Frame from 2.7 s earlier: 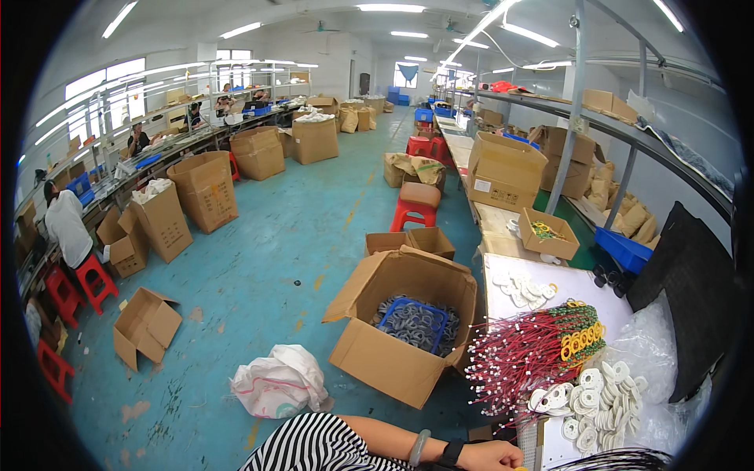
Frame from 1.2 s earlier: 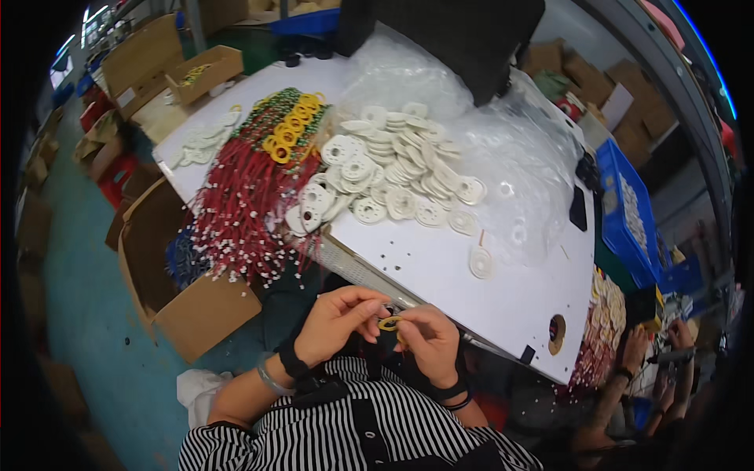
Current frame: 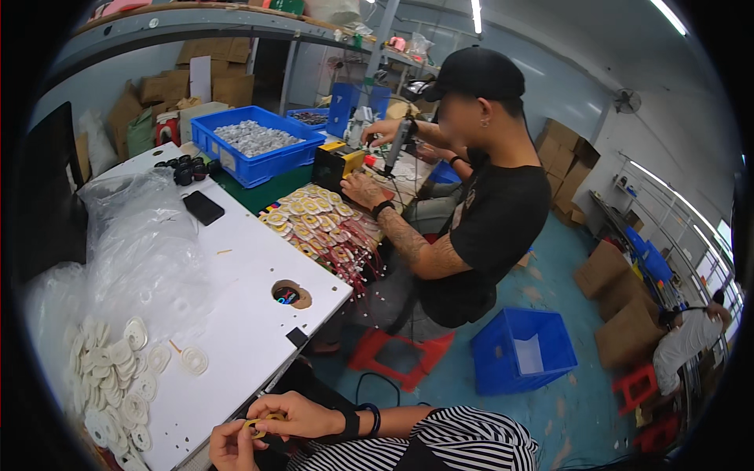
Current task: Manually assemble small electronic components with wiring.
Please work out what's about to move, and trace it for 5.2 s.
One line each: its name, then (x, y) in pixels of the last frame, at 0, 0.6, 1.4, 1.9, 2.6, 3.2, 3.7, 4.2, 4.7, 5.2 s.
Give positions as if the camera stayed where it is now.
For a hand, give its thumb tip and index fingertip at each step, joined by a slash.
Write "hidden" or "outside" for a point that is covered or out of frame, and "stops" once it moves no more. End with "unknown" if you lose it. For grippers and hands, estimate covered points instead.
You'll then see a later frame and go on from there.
yellow ring with red wire: (262, 422) (250, 432) hidden hidden hidden hidden hidden hidden hidden hidden
left hand: (250, 430)/(255, 425) (232, 444)/(228, 435) (307, 400)/(307, 391) (355, 381)/(356, 378) (353, 384)/(351, 380) (291, 420)/(287, 413) outside outside outside outside
right hand: (260, 424)/(253, 419) (245, 435)/(234, 428) (317, 402)/(313, 397) (363, 386)/(358, 380) (371, 385)/(366, 379) (301, 410)/(292, 406) (233, 460)/(225, 462) (242, 446)/(236, 448) outside (234, 460)/(227, 463)

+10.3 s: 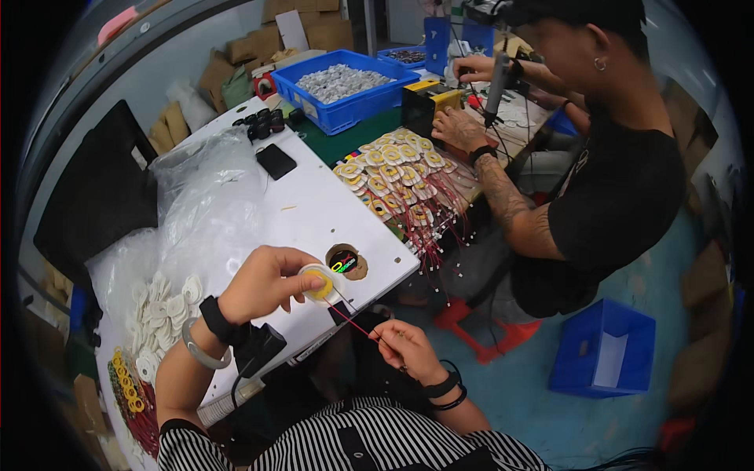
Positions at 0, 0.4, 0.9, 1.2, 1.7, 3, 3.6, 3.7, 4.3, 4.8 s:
yellow ring with red wire: (317, 284) (365, 173) (370, 192) stops
white oval plastic housing: (316, 279) (369, 175) (370, 192) stops
yellow ring with red wire: hidden hidden hidden hidden hidden (328, 360) (289, 358) stops
clear plastic ring: hidden hidden hidden hidden hidden (219, 269) (284, 344) (284, 352) hidden hidden
left hand: (322, 286)/(323, 276) (365, 173)/(361, 170) (367, 191)/(363, 185) (361, 182)/(354, 175) (199, 305)/(201, 303) (223, 271)/(222, 265) (270, 347)/(282, 340) (272, 350)/(287, 344) (279, 356)/(290, 348) (277, 357)/(287, 346)
right hand: (387, 334)/(373, 335) (456, 311)/(436, 316) (441, 317)/(429, 321) (415, 336)/(414, 329) (373, 356)/(366, 344) (329, 368)/(324, 359) (297, 354)/(293, 348) (297, 352)/(292, 347) (298, 356)/(299, 349) (299, 361)/(295, 352)

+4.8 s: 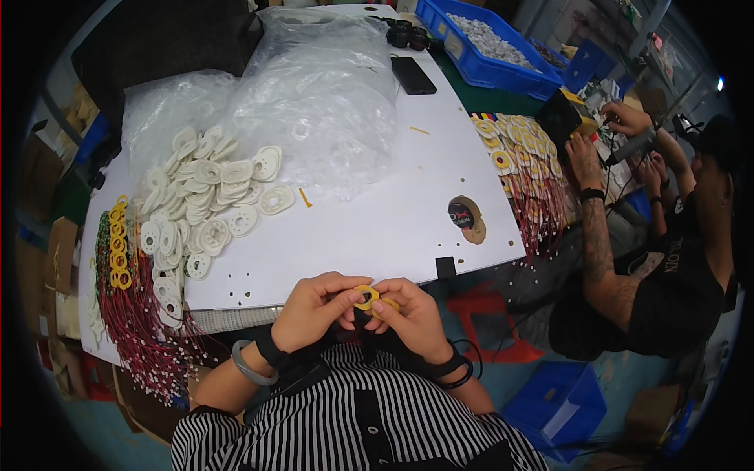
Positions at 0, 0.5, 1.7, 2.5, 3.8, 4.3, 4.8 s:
yellow ring with red wire: (365, 297) (371, 300) (369, 307) (372, 312) (370, 312) (370, 312) (376, 303)
white oval plastic housing: (276, 198) (276, 198) (276, 198) (300, 220) (365, 311) (366, 308) (378, 298)
left hand: (358, 292)/(370, 282) (355, 286)/(375, 287) (365, 302)/(375, 291) (303, 234)/(299, 214) (368, 294)/(378, 295) (374, 315)/(378, 302) (379, 311)/(381, 291)
right hand: (377, 303)/(372, 291) (383, 305)/(379, 291) (383, 307)/(380, 297) (384, 311)/(382, 301) (384, 313)/(382, 302) (382, 315)/(385, 303) (388, 308)/(390, 299)

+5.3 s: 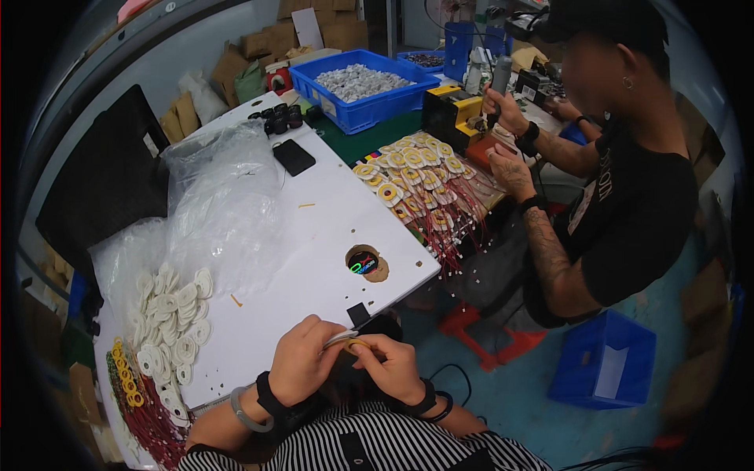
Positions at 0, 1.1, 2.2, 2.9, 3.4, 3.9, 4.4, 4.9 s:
yellow ring with red wire: (351, 344) (385, 177) hidden hidden hidden hidden hidden hidden
white oval plastic housing: (342, 337) (384, 175) hidden hidden hidden hidden hidden hidden
yellow ring with red wire: hidden (444, 318) (351, 370) (339, 378) (339, 382) (312, 372) stops
clear plastic ring: hidden hidden hidden hidden hidden (285, 351) (308, 361) (310, 367)
left hand: (342, 347)/(337, 333) (384, 168)/(377, 162) (217, 305)/(213, 283) (232, 308)/(232, 295) (216, 295)/(224, 283) (281, 355)/(287, 341) (292, 357)/(309, 352) (292, 359)/(310, 356)
right hand: (355, 350)/(353, 340) (445, 316)/(440, 314) (353, 370)/(348, 366) (341, 377)/(338, 373) (342, 381)/(337, 376) (319, 371)/(316, 357) stops

